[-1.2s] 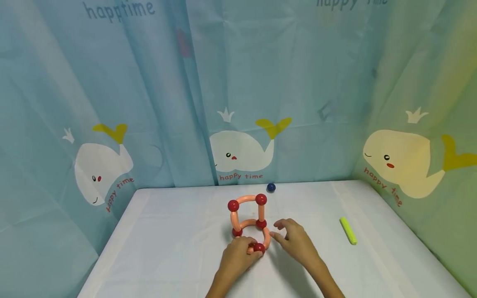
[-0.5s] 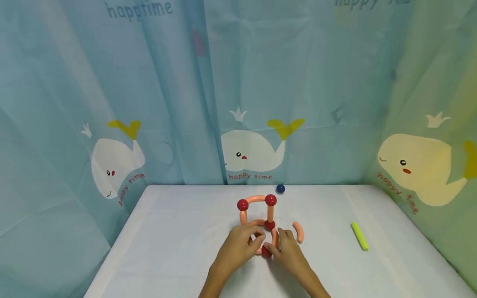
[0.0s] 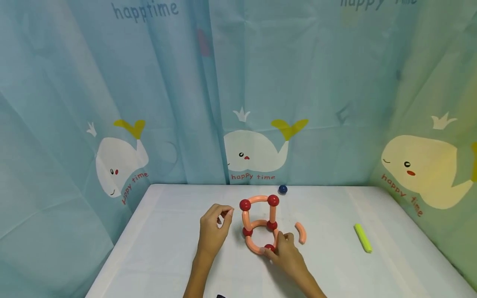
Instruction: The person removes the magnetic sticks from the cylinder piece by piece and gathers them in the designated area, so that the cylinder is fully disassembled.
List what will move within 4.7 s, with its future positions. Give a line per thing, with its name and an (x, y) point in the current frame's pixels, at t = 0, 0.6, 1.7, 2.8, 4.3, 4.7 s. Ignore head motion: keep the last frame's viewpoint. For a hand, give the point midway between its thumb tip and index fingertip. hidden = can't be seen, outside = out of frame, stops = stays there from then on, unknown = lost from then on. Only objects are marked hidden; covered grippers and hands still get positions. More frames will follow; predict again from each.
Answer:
curved pink magnetic stick: (246, 219) (246, 225) (264, 237) (266, 235) (269, 232) (269, 231)
curved pink magnetic stick: (259, 199) (253, 199) (245, 212) stops
red magnetic ball: (274, 200) (267, 199) (252, 202) stops
red magnetic ball: (245, 204) (243, 210) (254, 228) stops
left hand: (242, 211) (244, 211) (264, 228) stops
right hand: (278, 247) (279, 244) (281, 232) (273, 236) (274, 233) (275, 232)

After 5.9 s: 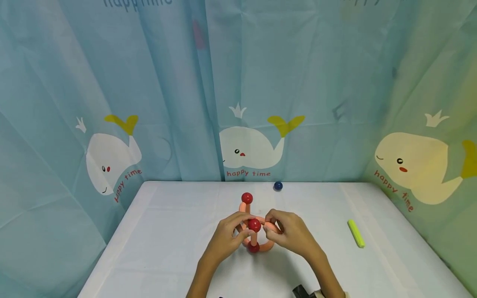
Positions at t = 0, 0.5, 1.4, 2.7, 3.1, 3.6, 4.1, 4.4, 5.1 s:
curved pink magnetic stick: (271, 228) (275, 230) (309, 223) (305, 229) stops
right hand: (276, 228) (276, 223) (313, 213) (317, 227) (315, 227) (312, 219) (285, 227) (282, 233) (283, 230)

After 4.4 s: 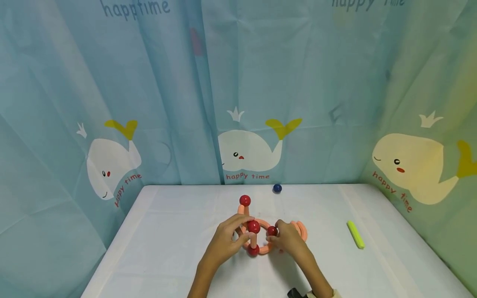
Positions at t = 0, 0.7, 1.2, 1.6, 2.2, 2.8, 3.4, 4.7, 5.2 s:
curved pink magnetic stick: (241, 211) (241, 215) (249, 227) (250, 227) (251, 228) (251, 227) (251, 228) hidden hidden
red magnetic ball: (244, 200) (243, 203) (240, 209) stops
red magnetic ball: (253, 227) (258, 228) (266, 227) stops
left hand: (263, 228) (265, 228) (265, 228) (266, 229) (265, 230) (265, 230) (266, 230) (262, 233) (250, 226)
right hand: (281, 234) (282, 232) (280, 225) (279, 214) (273, 226) (273, 226) (273, 227) (273, 225) (282, 209)

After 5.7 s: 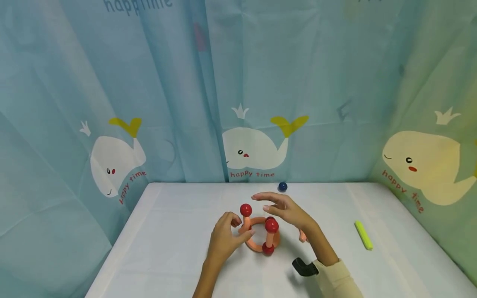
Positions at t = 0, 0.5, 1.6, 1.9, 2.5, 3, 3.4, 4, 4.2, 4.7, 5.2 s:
curved pink magnetic stick: hidden hidden (239, 217) (239, 217) (237, 220) (222, 220) (211, 230) stops
left hand: (256, 228) (256, 229) (251, 218) (251, 217) (249, 217) (233, 214) (223, 223) (222, 225) (222, 225) (222, 224) (251, 218)
right hand: (269, 204) (255, 209) stops

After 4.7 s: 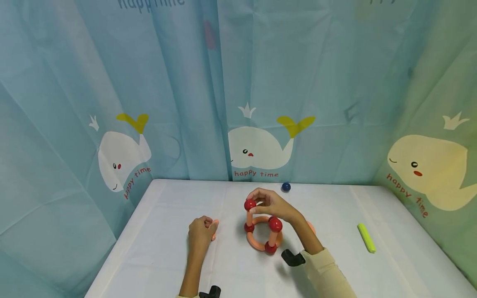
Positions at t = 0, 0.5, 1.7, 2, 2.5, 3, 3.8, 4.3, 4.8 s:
red magnetic ball: (250, 204) (250, 204) (250, 203) (250, 204) (254, 198) (283, 183) (297, 188) stops
left hand: (225, 222) (255, 217) (261, 216) (261, 215) (261, 215) (263, 215) (256, 217) (250, 218) (248, 217)
right hand: (259, 206) (259, 205) (259, 205) (258, 205) (262, 200) (290, 183) (305, 189) stops

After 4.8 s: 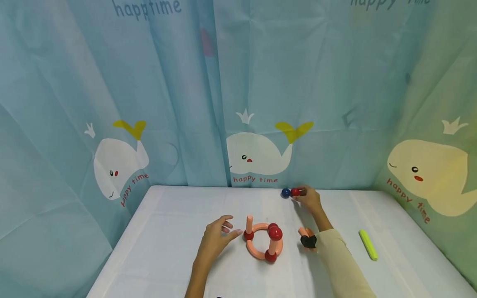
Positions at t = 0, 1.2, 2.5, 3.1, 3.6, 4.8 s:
red magnetic ball: (275, 233) (275, 233) (275, 232) (275, 232) (277, 229) (305, 192)
left hand: (247, 224) (274, 240) (284, 248) stops
right hand: (306, 194) (292, 209) (284, 235) (284, 235) (285, 230) (314, 192)

